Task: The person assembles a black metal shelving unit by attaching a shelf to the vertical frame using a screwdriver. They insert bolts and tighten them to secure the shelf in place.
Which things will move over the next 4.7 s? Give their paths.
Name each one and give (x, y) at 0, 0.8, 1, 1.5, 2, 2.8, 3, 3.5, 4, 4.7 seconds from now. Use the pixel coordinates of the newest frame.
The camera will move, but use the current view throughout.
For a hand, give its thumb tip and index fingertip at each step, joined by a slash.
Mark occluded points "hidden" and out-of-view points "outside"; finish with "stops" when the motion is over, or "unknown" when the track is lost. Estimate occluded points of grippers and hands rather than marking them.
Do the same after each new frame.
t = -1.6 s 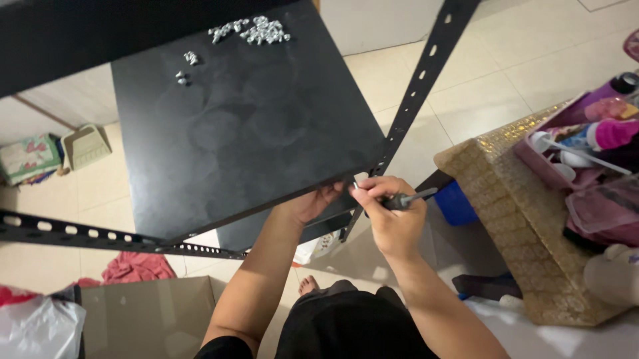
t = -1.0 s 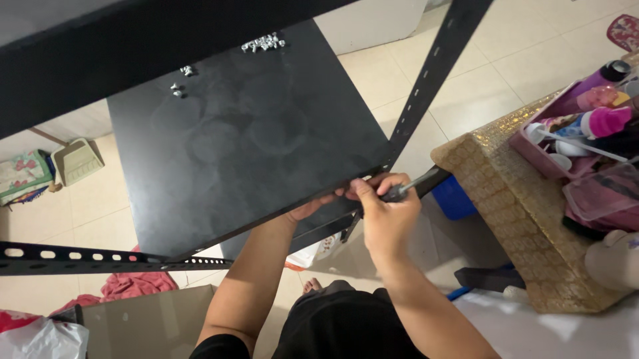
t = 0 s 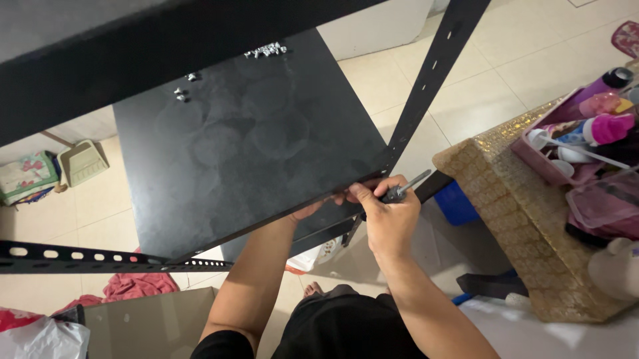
black-handled screwdriver: (397, 192) (395, 193) (397, 194) (398, 198) (402, 201) (402, 201) (405, 206) (422, 234) (394, 209) (403, 233)
small silver bolt: (383, 173) (383, 173) (383, 173) (383, 173) (383, 173) (383, 173) (383, 173) (383, 173) (379, 181) (374, 192)
left hand: (304, 159)/(332, 166) (339, 175)/(351, 180) (335, 176)/(351, 176) (334, 173)/(347, 175) (332, 180)/(341, 176) (340, 174)/(344, 176) (337, 177)/(338, 168) (328, 174)/(343, 177) (326, 174)/(345, 167) (356, 189)/(360, 190)
right hand: (356, 186)/(375, 192) (354, 187)/(372, 194) (354, 189)/(373, 196) (356, 194)/(364, 197) (360, 197)/(367, 201) (361, 197)/(370, 202) (363, 197)/(375, 203) (400, 236)/(413, 228) (366, 196)/(377, 201) (403, 238)/(406, 223)

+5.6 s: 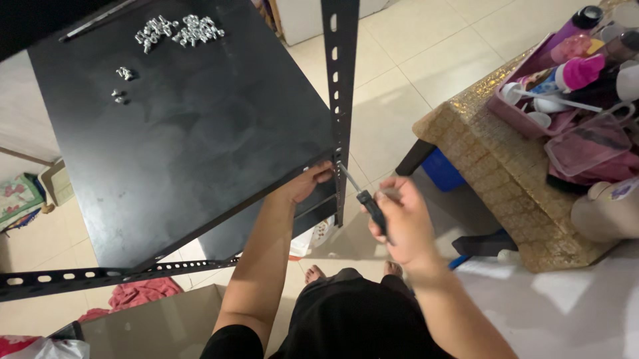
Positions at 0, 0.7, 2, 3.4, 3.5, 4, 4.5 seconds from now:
black-handled screwdriver: (366, 200) (361, 204) (364, 194) (342, 196) (343, 195) (344, 197) (349, 190)
small silver bolt: (307, 169) (307, 169) (307, 169) (315, 158) (316, 158) (319, 157) (329, 150)
left hand: (328, 161)/(327, 155) (332, 159)/(331, 153) (335, 157)/(334, 153) (303, 149)/(309, 148) (306, 152)/(312, 150) (294, 145)/(300, 146) (311, 138)/(314, 140)
right hand: (377, 195)/(380, 187) (363, 210)/(362, 198) (362, 200)/(369, 192) (342, 203)/(339, 184) (345, 202)/(339, 184) (337, 212)/(347, 196) (349, 188)/(350, 185)

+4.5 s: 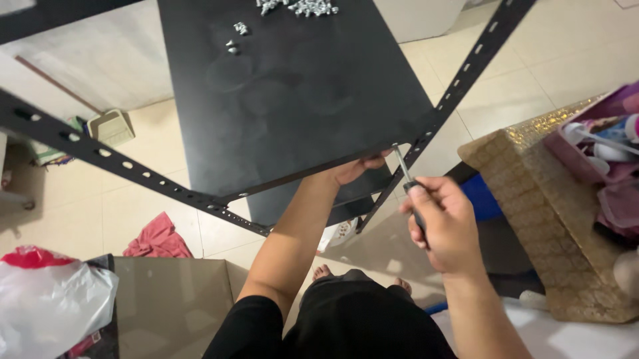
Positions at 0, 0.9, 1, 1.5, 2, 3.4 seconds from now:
black-handled screwdriver: (411, 188) (409, 188) (412, 187) (415, 186) (404, 184) (476, 206)
small silver bolt: (394, 146) (389, 146) (388, 146) (398, 144) (390, 146) (338, 168)
left hand: (379, 130)/(381, 132) (377, 135)/(377, 136) (376, 136)/(375, 137) (375, 132)/(378, 133) (372, 132)/(374, 134) (209, 218)/(216, 212)
right hand: (414, 186)/(412, 184) (419, 178)/(402, 180) (420, 177)/(402, 181) (426, 176)/(413, 172) (404, 188)/(402, 170) (474, 204)/(459, 194)

